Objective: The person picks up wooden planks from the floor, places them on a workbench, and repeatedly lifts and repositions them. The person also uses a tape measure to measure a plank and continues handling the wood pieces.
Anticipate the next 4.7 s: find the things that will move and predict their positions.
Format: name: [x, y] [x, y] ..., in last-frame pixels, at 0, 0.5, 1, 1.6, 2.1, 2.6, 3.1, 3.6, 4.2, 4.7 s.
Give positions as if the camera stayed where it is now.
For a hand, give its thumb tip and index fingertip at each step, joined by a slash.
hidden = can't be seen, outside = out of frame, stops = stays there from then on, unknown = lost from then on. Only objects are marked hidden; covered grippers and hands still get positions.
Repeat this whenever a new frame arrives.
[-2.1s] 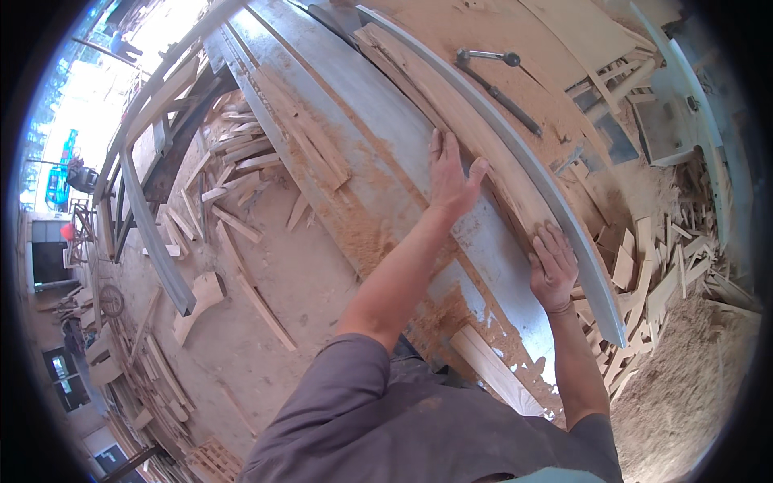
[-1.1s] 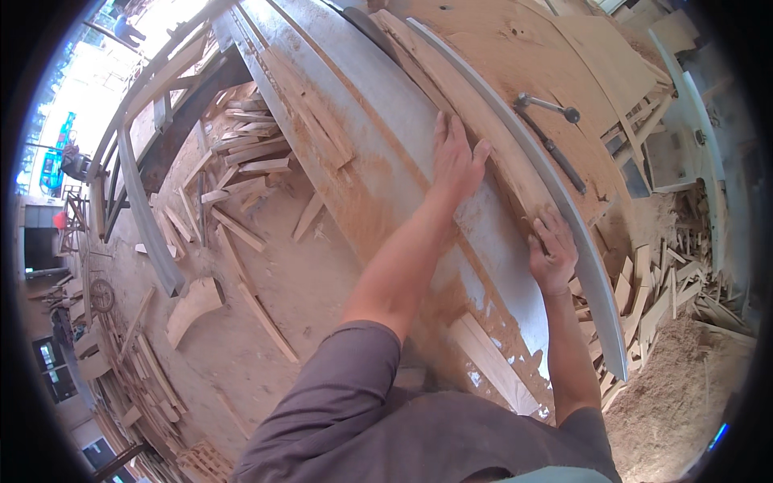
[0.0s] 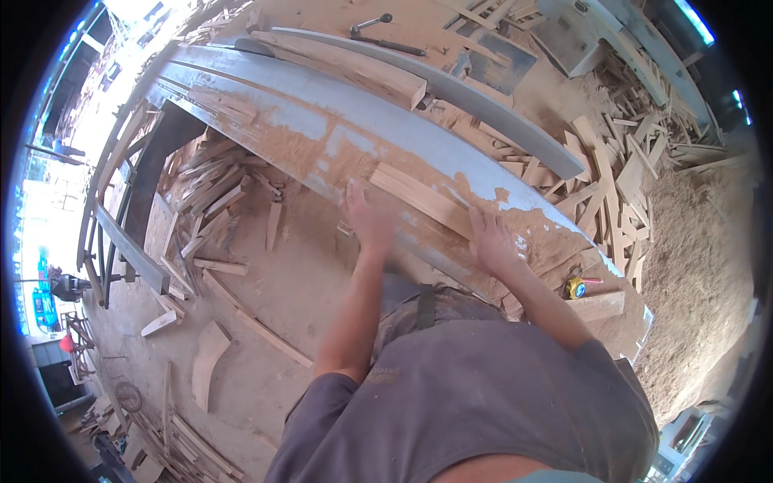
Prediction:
long cracked wooden plank: [350, 63] [350, 63] [353, 65] [341, 63] [326, 54] [315, 56] [301, 50] [291, 47] stops
short wooden push stick: [435, 205] [473, 157] [456, 122] [452, 106] [425, 93] [392, 79] [358, 69] [357, 71] [358, 75] [371, 85]
metal sliding saw table with outrigger frame: [356, 151] [356, 151] [356, 151] [356, 151] [356, 151] [356, 151] [356, 151] [301, 126] [295, 122] [301, 123]
left hand: [384, 199]/[358, 183] [408, 143]/[383, 121] [417, 115]/[386, 96] [405, 114]/[372, 96] unknown
right hand: [475, 245]/[477, 211] [508, 238]/[507, 210] [516, 213]/[501, 178] [515, 199]/[494, 167] [497, 184]/[476, 155] [474, 166]/[453, 138] [445, 147]/[427, 122] [429, 141]/[413, 113] [430, 133]/[410, 105] [434, 131]/[411, 103]

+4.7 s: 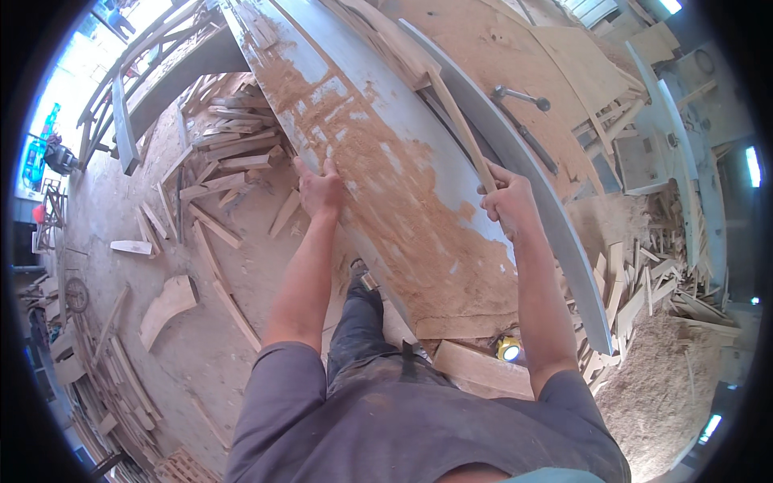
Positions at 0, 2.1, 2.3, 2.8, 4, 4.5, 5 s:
long cracked wooden plank: [377, 30] [346, 0] stops
short wooden push stick: [463, 130] [404, 163] [410, 209] [365, 170] [320, 105] [339, 120] [338, 123]
long thin wood offcut: hidden [348, 50] [348, 50] [348, 50] [348, 50] [348, 50] [287, 24]
thin split wood strips: [256, 27] [256, 27] [256, 27] [256, 27] [256, 27] [248, 11] [269, 3]
left hand: [328, 161]/[294, 160] [295, 279]/[274, 265] [276, 353]/[254, 340] [236, 280]/[226, 269] [292, 43]/[258, 42] [301, 29]/[271, 21] [306, 23]/[281, 10]
right hand: [492, 209]/[481, 163] [420, 238]/[428, 202] [406, 278]/[415, 241] [329, 231]/[359, 200] [323, 168]/[339, 140] [328, 176]/[349, 151] [327, 176]/[349, 149]

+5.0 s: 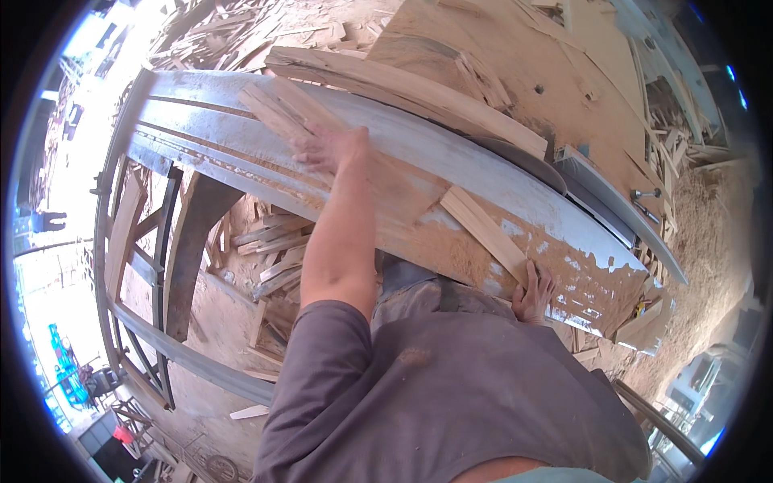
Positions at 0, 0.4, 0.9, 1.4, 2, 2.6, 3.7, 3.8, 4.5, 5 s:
long cracked wooden plank: [413, 93] [413, 93] [413, 93] [428, 99] [362, 89] [316, 199] [402, 260] [418, 255] [525, 274] [567, 289]
short wooden push stick: [488, 234] [487, 235] [490, 234] [493, 233] [494, 235] [495, 236] [545, 272] [553, 278] [586, 312] [594, 319]
long thin wood offcut: [348, 151] [305, 178] [287, 162] hidden hidden hidden hidden hidden hidden hidden
thin split wood strips: [296, 133] [287, 159] [267, 159] hidden hidden hidden hidden hidden hidden hidden
left hand: [360, 132]/[302, 127] [314, 155]/[268, 142] [260, 147]/[253, 142] [361, 84]/[385, 52] [291, 123]/[280, 90] [291, 227]/[313, 230] [380, 253]/[389, 239] [398, 246]/[400, 236] [522, 265]/[504, 259] [559, 284]/[538, 272]
right hand: [521, 289]/[531, 263] [519, 289]/[529, 263] [519, 291]/[530, 267] [519, 292]/[530, 267] [521, 293]/[533, 268] [530, 283]/[537, 265] [573, 304]/[577, 287] [577, 305]/[581, 289] [599, 330]/[604, 315] [605, 335]/[611, 320]

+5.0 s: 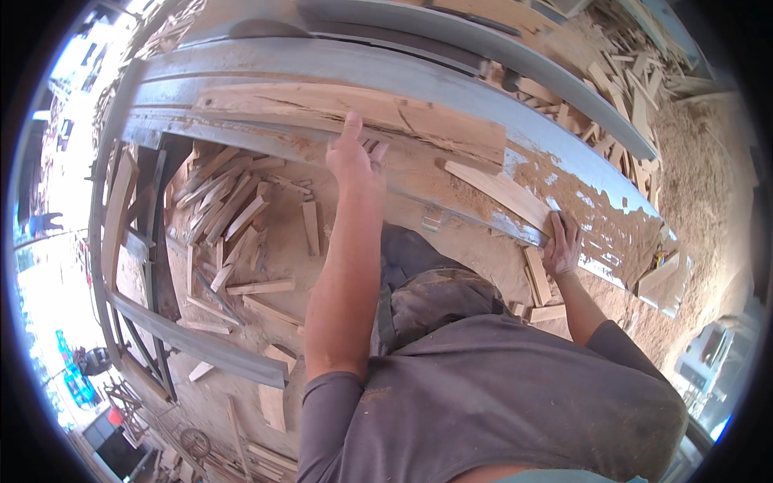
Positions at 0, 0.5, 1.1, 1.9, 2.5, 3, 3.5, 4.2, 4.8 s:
long cracked wooden plank: [356, 111] [389, 111] [394, 135] [356, 174] [350, 178] [286, 133] [261, 122] [242, 113] [239, 113]
short wooden push stick: [501, 196] [512, 210] [522, 205] [520, 195] stops
metal sliding saw table with outrigger frame: [417, 145] [417, 145] [417, 145] [417, 145] [417, 145] [417, 145] [350, 136] [341, 124] [333, 126]
left hand: [353, 113]/[348, 121] [442, 133]/[436, 131] [366, 157]/[382, 120] [249, 194]/[253, 165] [246, 254]/[242, 236] [240, 281]/[244, 258] [232, 250]/[245, 245] [214, 229]/[228, 227] [202, 224]/[215, 222]
right hand: [553, 239]/[555, 212] [561, 250]/[564, 226] [531, 230]/[535, 211] [370, 179]/[368, 178] [349, 186]/[352, 177] [286, 134]/[286, 135] [255, 118]/[265, 121] [229, 109]/[244, 114] [227, 105]/[252, 113]

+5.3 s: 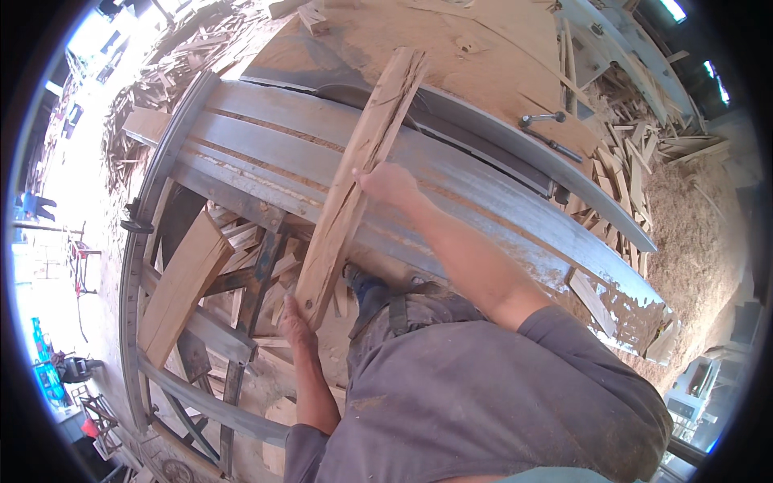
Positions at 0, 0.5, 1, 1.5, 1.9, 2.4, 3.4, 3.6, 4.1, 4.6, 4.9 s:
long cracked wooden plank: [359, 179] [353, 176] [345, 179] [347, 184] [337, 205] [348, 242] [413, 258] [424, 258] [447, 252] [310, 192] [268, 175]
metal sliding saw table with outrigger frame: [429, 203] [427, 205] [425, 203] [425, 208] [428, 214] [434, 221] [449, 212] [454, 212] [454, 216] [422, 210] [411, 201]
left hand: [285, 296]/[296, 292] [283, 294]/[295, 291] [281, 294]/[294, 289] [279, 298]/[291, 298] [282, 305]/[296, 306] [304, 342]/[313, 337] [265, 289]/[237, 274] [268, 289]/[239, 275] [282, 296]/[246, 279] [362, 228]/[344, 213] [278, 175]/[262, 171]
right hand: [356, 173]/[377, 181] [351, 169]/[365, 191] [346, 167]/[357, 185] [350, 171]/[360, 193] [348, 173]/[360, 192] [348, 314]/[339, 303] [432, 288]/[396, 291] [444, 284]/[402, 292] [476, 256]/[421, 263] [300, 193]/[276, 200] [297, 210]/[278, 226]

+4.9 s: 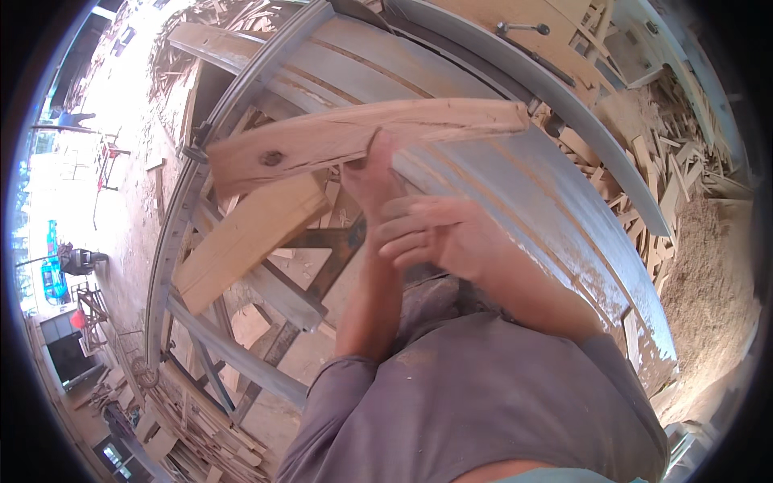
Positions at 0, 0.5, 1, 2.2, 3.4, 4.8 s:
long cracked wooden plank: [368, 130] [445, 108] [450, 148] [457, 126] [468, 134] [448, 143]
metal sliding saw table with outrigger frame: [507, 199] [507, 199] [507, 199] [495, 177] [515, 181] [499, 182]
left hand: [387, 136]/[358, 121] [432, 130]/[428, 85] [422, 238]/[403, 216] [393, 222]/[365, 203] [396, 228]/[369, 206] [399, 230]/[371, 207]
right hand: [423, 202]/[386, 212] [542, 125]/[488, 128] [522, 178]/[502, 182] [533, 181]/[507, 183] [530, 182]/[489, 189] [509, 216]/[514, 180]

